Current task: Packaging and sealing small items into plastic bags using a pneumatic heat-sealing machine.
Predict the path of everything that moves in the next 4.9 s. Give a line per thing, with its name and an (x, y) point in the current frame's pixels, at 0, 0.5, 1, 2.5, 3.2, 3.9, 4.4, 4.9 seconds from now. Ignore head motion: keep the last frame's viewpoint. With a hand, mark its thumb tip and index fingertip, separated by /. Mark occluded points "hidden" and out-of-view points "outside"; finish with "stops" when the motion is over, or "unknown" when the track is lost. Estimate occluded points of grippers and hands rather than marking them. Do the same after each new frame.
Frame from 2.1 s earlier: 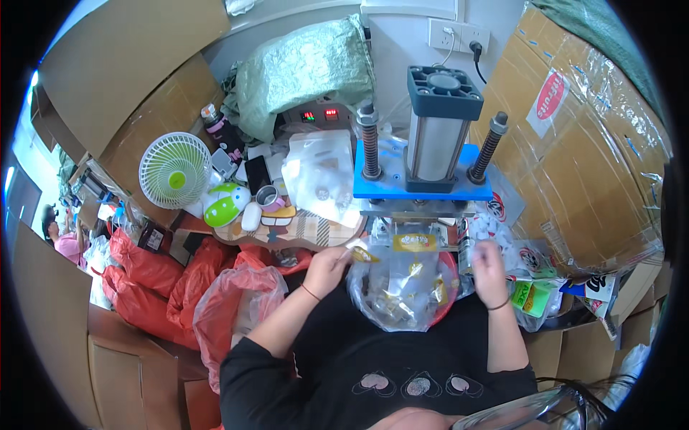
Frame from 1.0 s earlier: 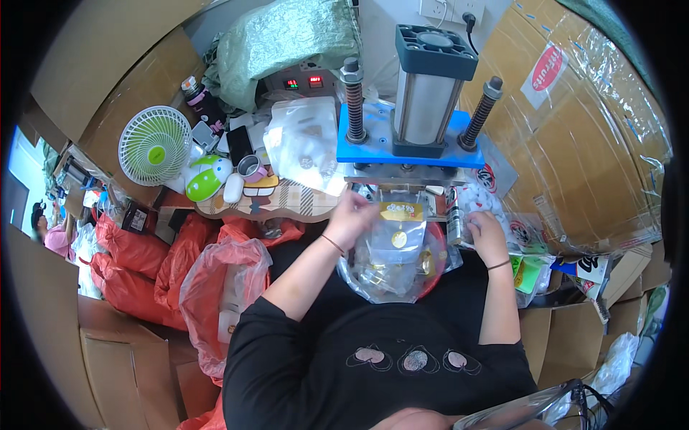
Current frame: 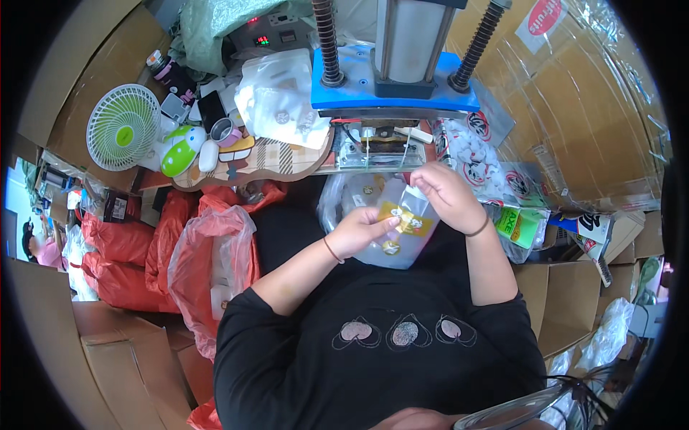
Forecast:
clear pouch with gold label: (401, 230) (389, 173) hidden hidden hidden hidden hidden hidden
clear pouch with gold label: hidden hidden hidden (258, 135) (389, 184) (405, 192) (388, 179) (381, 158)
white plastic spout: hidden hidden hidden hidden (425, 156) (429, 154) (396, 152) hidden
left hand: (395, 219)/(397, 226) (386, 166)/(390, 163) unknown
right hand: (417, 182)/(413, 182) (449, 173)/(451, 168) (474, 221)/(477, 217) (464, 167)/(463, 152) (421, 159)/(420, 150) (424, 162)/(426, 161) (456, 157)/(464, 149) (465, 164)/(464, 156)

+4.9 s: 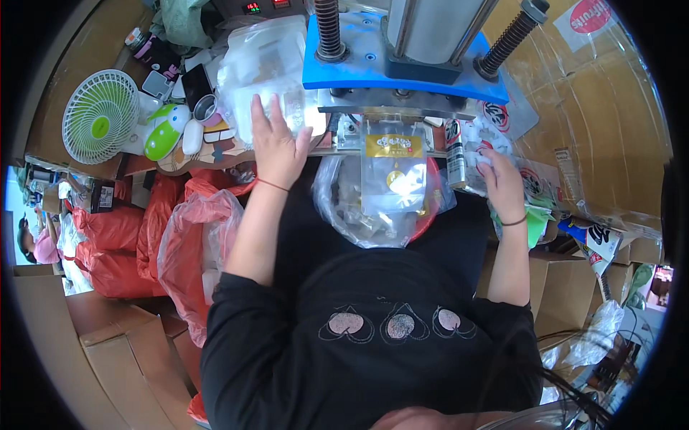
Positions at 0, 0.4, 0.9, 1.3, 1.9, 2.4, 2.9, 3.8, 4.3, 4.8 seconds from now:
clear pouch with gold label: (282, 116) (346, 172) (409, 208) (427, 230) (391, 171) (393, 170) hidden hidden hidden hidden
clear pouch with gold label: hidden hidden hidden hidden hidden (321, 150) (405, 208) (397, 170) (397, 170) hidden
clear pouch with gold label: hidden hidden hidden hidden hidden hidden hidden hidden (347, 167) (416, 224)
white plastic spout: hidden (415, 188) (431, 162) (445, 197) hidden hidden hidden hidden hidden hidden
white plastic spout: hidden hidden hidden hidden hidden hidden hidden hidden (479, 169) (434, 184)
left hand: (307, 127)/(281, 100) (342, 176)/(344, 175) (396, 204)/(395, 206) (416, 215)/(421, 223) (383, 159)/(388, 152) (305, 163)/(309, 156) (394, 220)/(394, 221) (338, 130)/(317, 116) (344, 175)/(346, 175) (411, 224)/(416, 226)
right hand: (482, 169)/(482, 158) (420, 187)/(417, 182) (431, 166)/(430, 161) (441, 190)/(444, 186) (456, 167)/(457, 157) (437, 179)/(431, 167) (438, 158)/(440, 150) (475, 189)/(478, 172) (481, 178)/(476, 164) (438, 183)/(431, 174)

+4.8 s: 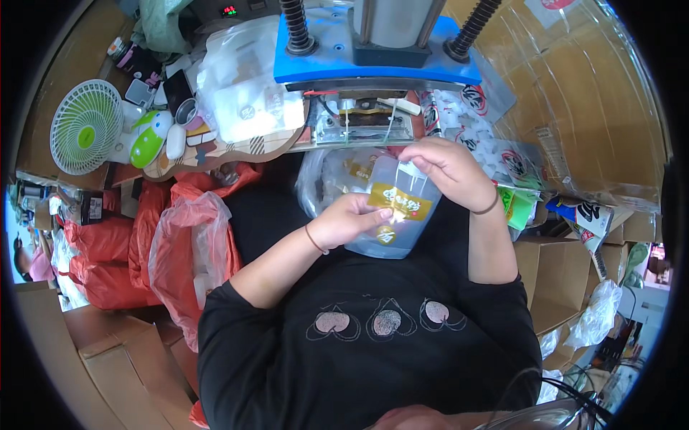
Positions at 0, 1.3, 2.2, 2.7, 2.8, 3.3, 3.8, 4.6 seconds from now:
clear pouch with gold label: hidden (369, 191) (368, 161) (368, 161) hidden hidden hidden hidden
clear pouch with gold label: hidden hidden (256, 119) (372, 190) (376, 199) (365, 165) (370, 168) hidden
clear pouch with gold label: hidden hidden hidden hidden hidden hidden (283, 141) (376, 212)
white plastic spout: hidden hidden hidden hidden hidden hidden (444, 160) (392, 155)
left hand: (390, 210)/(396, 212) (361, 195)/(356, 200) (281, 143)/(271, 114) (352, 196)/(350, 196) (367, 202)/(370, 206) (365, 161)/(372, 154) (291, 158)/(292, 139) (380, 210)/(387, 208)
right hand: (414, 166)/(408, 157) (387, 155)/(389, 144) (462, 140)/(464, 137) (402, 158)/(401, 153) (408, 159)/(406, 156) (456, 152)/(446, 150) (445, 162)/(446, 157) (431, 146)/(427, 126)

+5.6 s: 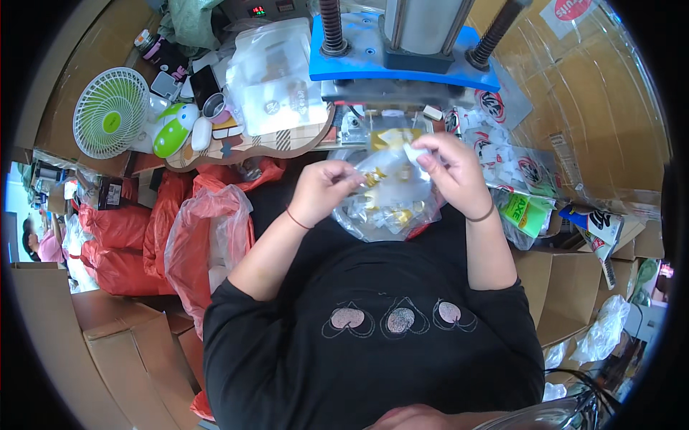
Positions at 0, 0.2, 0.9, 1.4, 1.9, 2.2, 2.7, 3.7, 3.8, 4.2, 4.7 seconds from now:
clear pouch with gold label: (377, 174) (389, 198) (395, 154) (395, 154) hidden hidden hidden hidden hidden hidden hidden
clear pouch with gold label: hidden hidden hidden (364, 171) (408, 203) (389, 161) (389, 161) hidden hidden hidden hidden
clear pouch with gold label: hidden hidden hidden hidden hidden hidden (309, 136) (409, 204) (412, 207) (420, 211) (391, 167)
white plastic spout: hidden hidden (456, 173) (411, 168) (423, 159) hidden hidden hidden hidden hidden hidden
white plastic spout: hidden hidden hidden hidden hidden hidden (485, 154) (437, 163) (447, 153) (438, 162) hidden
left hand: (359, 181)/(357, 181) (382, 190)/(386, 198) (330, 109)/(298, 85) (351, 175)/(347, 177) (402, 206)/(409, 204) (383, 156)/(387, 149) (306, 156)/(305, 135) (403, 208)/(407, 208) (405, 212)/(409, 213) (414, 215)/(419, 216) (336, 124)/(315, 106)
right hand: (419, 158)/(417, 145) (419, 155)/(415, 150) (454, 161)/(459, 166) (410, 169)/(414, 163) (431, 156)/(429, 145) (458, 174)/(469, 171) (482, 162)/(481, 151) (442, 154)/(442, 156) (453, 151)/(452, 154) (463, 153)/(464, 131) (480, 152)/(482, 138)

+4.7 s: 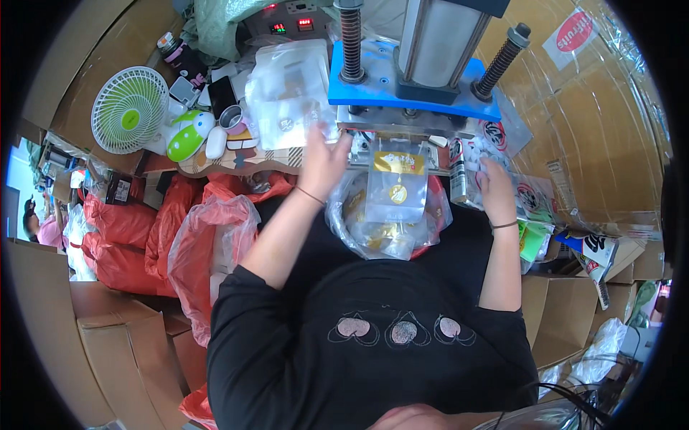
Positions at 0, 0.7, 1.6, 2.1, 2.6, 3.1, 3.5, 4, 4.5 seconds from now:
clear pouch with gold label: hidden (403, 199) (408, 176) (408, 176) hidden hidden hidden hidden hidden
clear pouch with gold label: hidden hidden (298, 123) (379, 187) (417, 217) (398, 182) (398, 182) hidden hidden
clear pouch with gold label: hidden hidden hidden hidden hidden hidden (348, 169) (411, 226) (425, 226)
white plastic spout: hidden hidden hidden hidden hidden (476, 200) (459, 184) (436, 192) (444, 184)
left hand: (350, 142)/(331, 124) (384, 206)/(382, 211) (325, 137)/(304, 108) (368, 196)/(362, 198) (413, 222)/(419, 223) (327, 130)/(301, 104) (337, 173)/(339, 177) (408, 221)/(410, 226) (423, 224)/(429, 225)
right hand: (480, 174)/(483, 161) (433, 165)/(430, 161) (485, 179)/(486, 167) (441, 187)/(436, 176) (451, 174)/(451, 159) (474, 210)/(469, 192) (459, 187)/(459, 171) (435, 191)/(434, 182) (443, 183)/(438, 173)

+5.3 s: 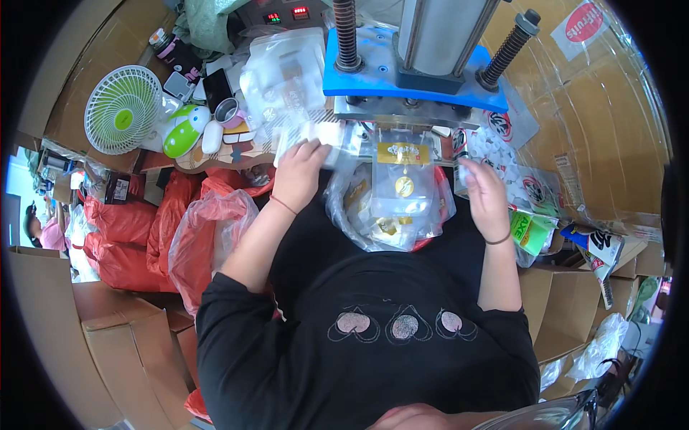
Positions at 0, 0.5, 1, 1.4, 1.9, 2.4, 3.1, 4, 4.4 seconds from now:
clear pouch with gold label: (318, 143) (397, 202) (402, 177) (400, 176) hidden hidden hidden hidden hidden
clear pouch with gold label: hidden hidden hidden (289, 129) (376, 195) (400, 195) (371, 174) (371, 174) hidden
clear pouch with gold label: hidden hidden hidden hidden hidden hidden hidden (323, 159) (398, 215)
white plastic spout: (465, 174) (420, 166) (403, 127) hidden hidden hidden hidden hidden hidden
white plastic spout: hidden hidden hidden hidden (412, 166) (412, 149) hidden hidden hidden
white plastic spout: hidden hidden hidden hidden hidden hidden hidden (461, 175) (406, 171)
left hand: (324, 166)/(327, 144) (393, 203)/(392, 207) (397, 175)/(403, 167) (316, 140)/(295, 111) (367, 197)/(361, 198) (401, 203)/(408, 199) (297, 68)/(286, 46) (315, 168)/(317, 155) (398, 214)/(398, 218)
right hand: (464, 179)/(461, 167) (421, 170)/(425, 165) (482, 171)/(483, 155) (486, 160)/(488, 149) (410, 172)/(413, 164) (473, 177)/(483, 160) (481, 162)/(481, 151) (464, 175)/(462, 172) (412, 175)/(414, 170)

